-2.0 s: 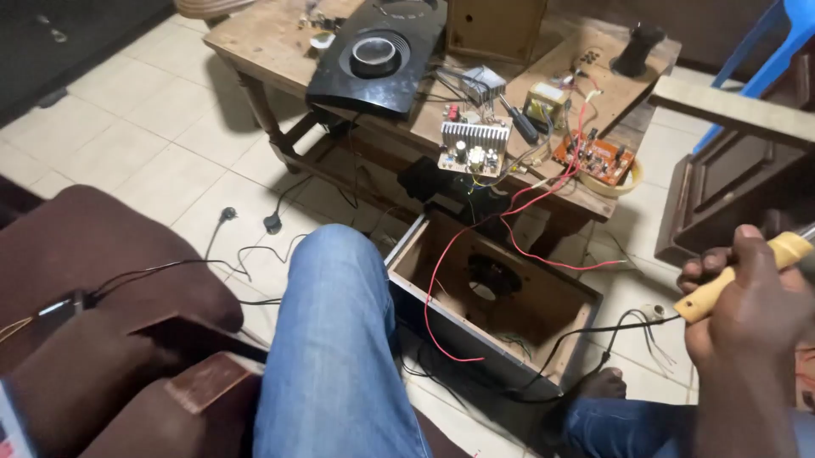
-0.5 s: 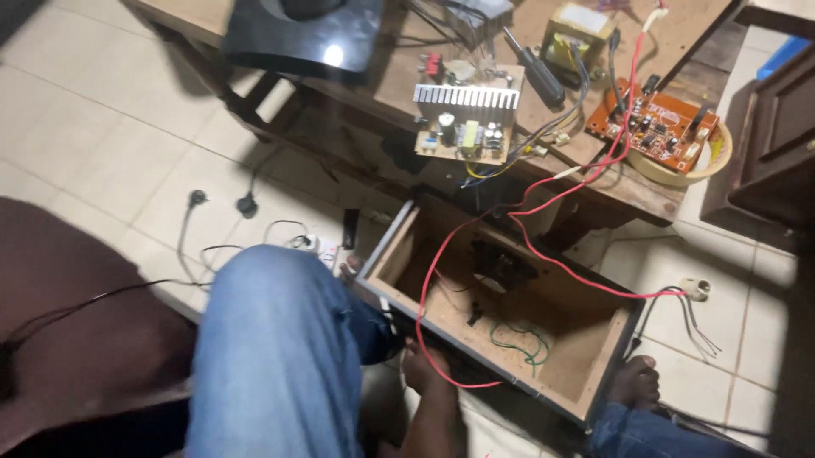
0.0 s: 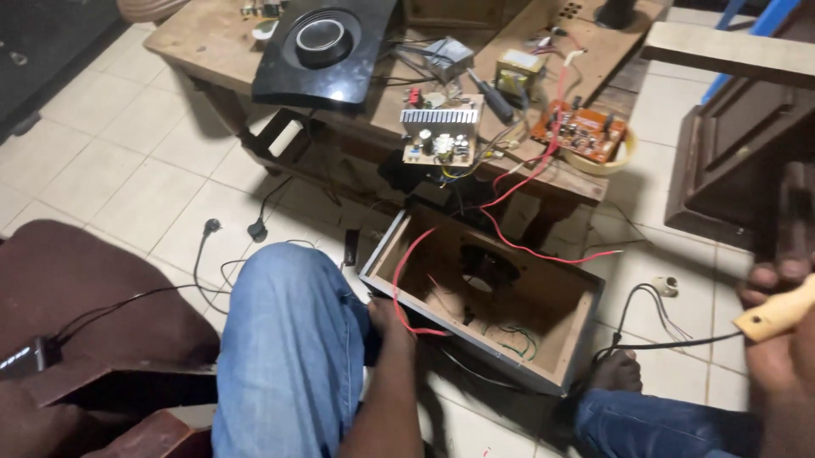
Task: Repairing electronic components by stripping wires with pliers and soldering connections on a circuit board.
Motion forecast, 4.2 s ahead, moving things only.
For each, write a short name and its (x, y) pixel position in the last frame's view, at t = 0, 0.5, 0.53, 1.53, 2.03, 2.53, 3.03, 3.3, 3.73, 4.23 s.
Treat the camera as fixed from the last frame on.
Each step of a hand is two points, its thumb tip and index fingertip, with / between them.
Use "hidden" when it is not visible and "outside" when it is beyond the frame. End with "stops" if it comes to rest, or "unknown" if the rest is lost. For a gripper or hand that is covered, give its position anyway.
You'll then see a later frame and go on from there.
soldering iron with yellow handle: (787, 309) (808, 310) (808, 309) hidden hidden outside (709, 230) (682, 211) (725, 187) (704, 170)
red wire with stripped end: (560, 261) (560, 261) (560, 261) (560, 261) (560, 261) (560, 261) (609, 258) (587, 246) (613, 212) (602, 197)
black power cord: (490, 379) (459, 344) (460, 344) (488, 297) (493, 317) (557, 291) stops
left hand: (373, 297)/(383, 297) (356, 249)/(339, 236) (350, 241)/(335, 228) (234, 163)/(231, 171) (253, 221)/(253, 218) (328, 185)/(335, 182) (587, 263)/(599, 237) (588, 245)/(590, 245) (612, 208)/(612, 212) (601, 192)/(600, 204)
right hand: outside/(810, 266) outside outside unknown

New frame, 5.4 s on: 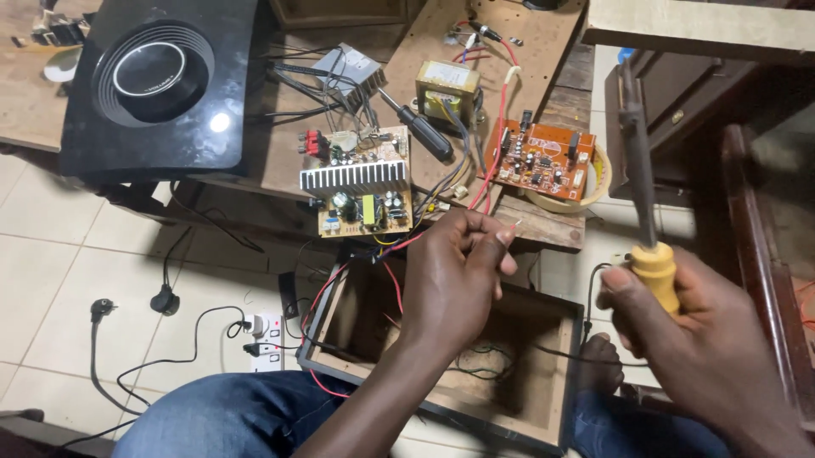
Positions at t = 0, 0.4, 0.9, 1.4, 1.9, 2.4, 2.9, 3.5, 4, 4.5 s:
soldering iron with yellow handle: (652, 252) (683, 295) (660, 311) (676, 306) (645, 335) (634, 343) (627, 344) (625, 350) (636, 345) (653, 326)
red wire with stripped end: (499, 233) (504, 240) (511, 229) (377, 282) (513, 220) (513, 221) (374, 284) (370, 276) (370, 273) (522, 225)
left hand: (506, 230)/(506, 244) (494, 244)/(498, 240) (500, 238)/(504, 232) (465, 259)/(484, 255) (476, 244)/(483, 255) (486, 240)/(482, 252) (487, 239)/(483, 253) (485, 243)/(488, 247) (489, 242)/(486, 245) (514, 249)/(519, 241)
right hand: (612, 275)/(615, 296) (669, 329)/(668, 333) (673, 317)/(659, 374) (688, 329)/(669, 351) (660, 382)/(654, 336) (653, 382)/(639, 344) (640, 385)/(645, 392) (635, 398)/(636, 375) (648, 387)/(656, 397) (638, 363)/(644, 342)

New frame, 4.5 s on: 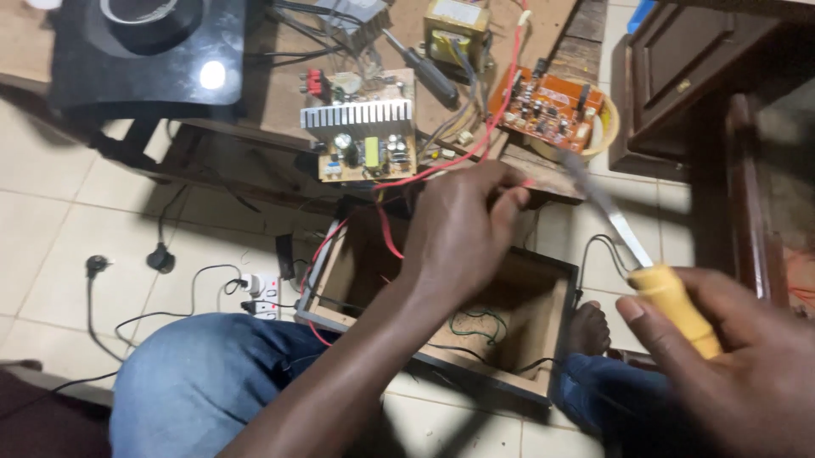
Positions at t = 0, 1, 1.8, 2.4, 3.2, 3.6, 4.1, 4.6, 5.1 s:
soldering iron with yellow handle: (649, 272) (707, 210) (716, 209) (722, 210) (697, 226) (700, 223) (711, 219) (712, 216) (667, 253)
red wire with stripped end: (522, 186) (600, 254) (608, 255) (596, 248) (597, 258) (600, 258) (606, 257) (596, 249) (510, 176)
left hand: (517, 194)/(523, 188) (594, 249)/(603, 267) (603, 257)/(607, 266) (588, 244)/(587, 265) (589, 250)/(592, 276) (595, 252)/(595, 272) (598, 252)/(594, 266) (589, 243)/(582, 264) (506, 177)/(505, 195)
right hand: (632, 307)/(639, 289) (621, 252)/(647, 242) (633, 254)/(664, 239) (620, 262)/(663, 235) (603, 264)/(644, 244) (608, 263)/(629, 250) (618, 261)/(660, 241) (611, 254)/(648, 234) (644, 285)/(647, 277)

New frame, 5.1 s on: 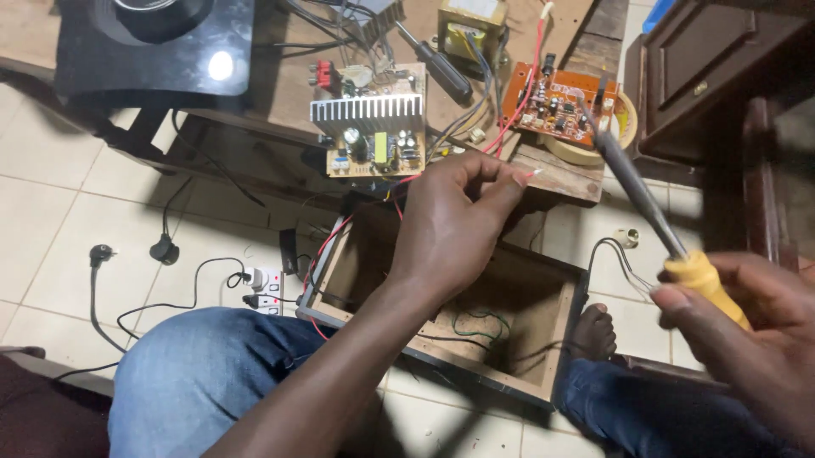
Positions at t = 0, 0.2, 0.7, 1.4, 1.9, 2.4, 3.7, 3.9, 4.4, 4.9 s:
soldering iron with yellow handle: (688, 261) (689, 286) (664, 293) (641, 287) (636, 288) stops
red wire with stripped end: (527, 176) (512, 171) (521, 172) (387, 228) (388, 225) (389, 226) (387, 228) (387, 232) (386, 229) (388, 216)
left hand: (522, 176)/(520, 195) (510, 173)/(498, 186) (479, 199)/(492, 191) (482, 198)/(492, 191) (486, 199)/(499, 189) (492, 203)/(503, 196) (492, 205)/(505, 192) (491, 204)/(508, 193) (490, 199)/(504, 195) (488, 197)/(502, 191)
right hand: (661, 292)/(664, 285) (688, 307)/(668, 308) (669, 303)/(671, 369) (638, 312)/(641, 308) (634, 313)/(637, 309) (620, 321)/(630, 333) (630, 318)/(633, 321) (628, 319)/(640, 335) (624, 320)/(664, 348) (624, 320)/(666, 344)

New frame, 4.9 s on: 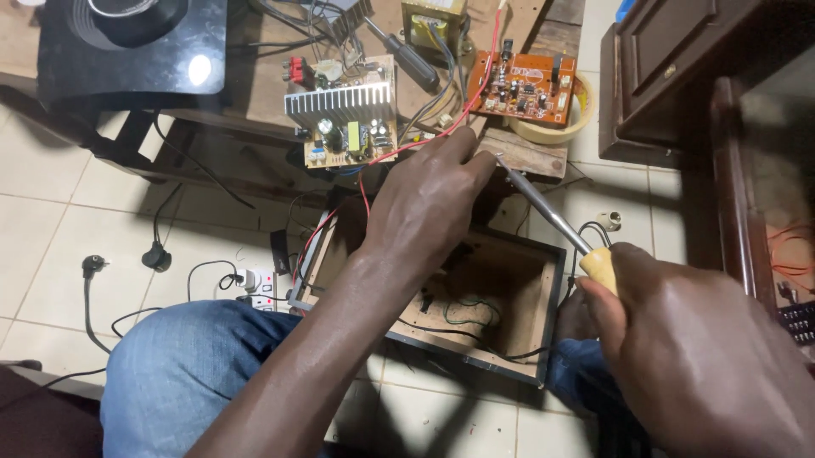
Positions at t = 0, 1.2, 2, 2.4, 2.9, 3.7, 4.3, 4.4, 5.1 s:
soldering iron with yellow handle: (592, 257) (678, 201) (673, 214) (667, 211) (675, 197) (668, 198) (645, 250) (640, 250) (624, 251)
red wire with stripped end: (365, 201) (541, 187) (579, 230) (585, 229) (584, 227) (511, 172) (496, 158) (496, 159) (365, 212)
left hand: (458, 179)/(471, 171) (529, 188)/(529, 192) (568, 225)/(578, 238) (580, 230)/(579, 237) (582, 226)/(578, 238) (500, 185)/(503, 183) (454, 182)/(464, 178) stops
right hand: (586, 282)/(627, 303) (604, 247)/(631, 227) (588, 233)/(625, 213) (594, 234)/(623, 217) (589, 227)/(626, 211) (610, 231)/(631, 222) (639, 271)/(639, 270) (635, 271)/(635, 274) (617, 273)/(634, 302)

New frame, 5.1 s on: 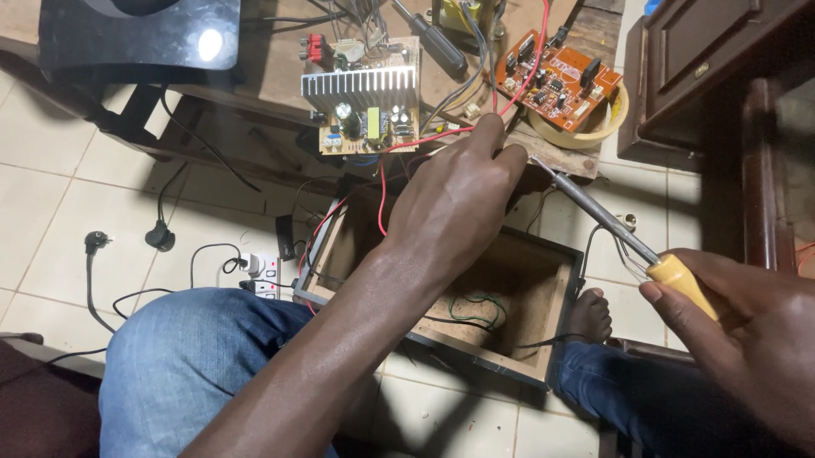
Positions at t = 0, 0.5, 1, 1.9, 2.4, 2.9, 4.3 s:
soldering iron with yellow handle: (660, 263) (657, 265) (652, 268) (655, 267) (657, 265) (655, 268) (738, 223)
red wire with stripped end: (382, 206) (382, 208) (380, 207) (381, 209) (381, 207) (380, 210) (596, 204)
left hand: (486, 181)/(490, 177) (483, 181)/(490, 179) (481, 177)/(488, 180) (480, 183)/(492, 176) (480, 184)/(493, 177) (480, 185)/(499, 174) (588, 206)/(597, 208)
right hand: (651, 287)/(666, 319) (648, 286)/(662, 318) (646, 291)/(654, 313) (645, 285)/(676, 332) (649, 286)/(667, 322) (643, 286)/(675, 335) (672, 258)/(695, 239)

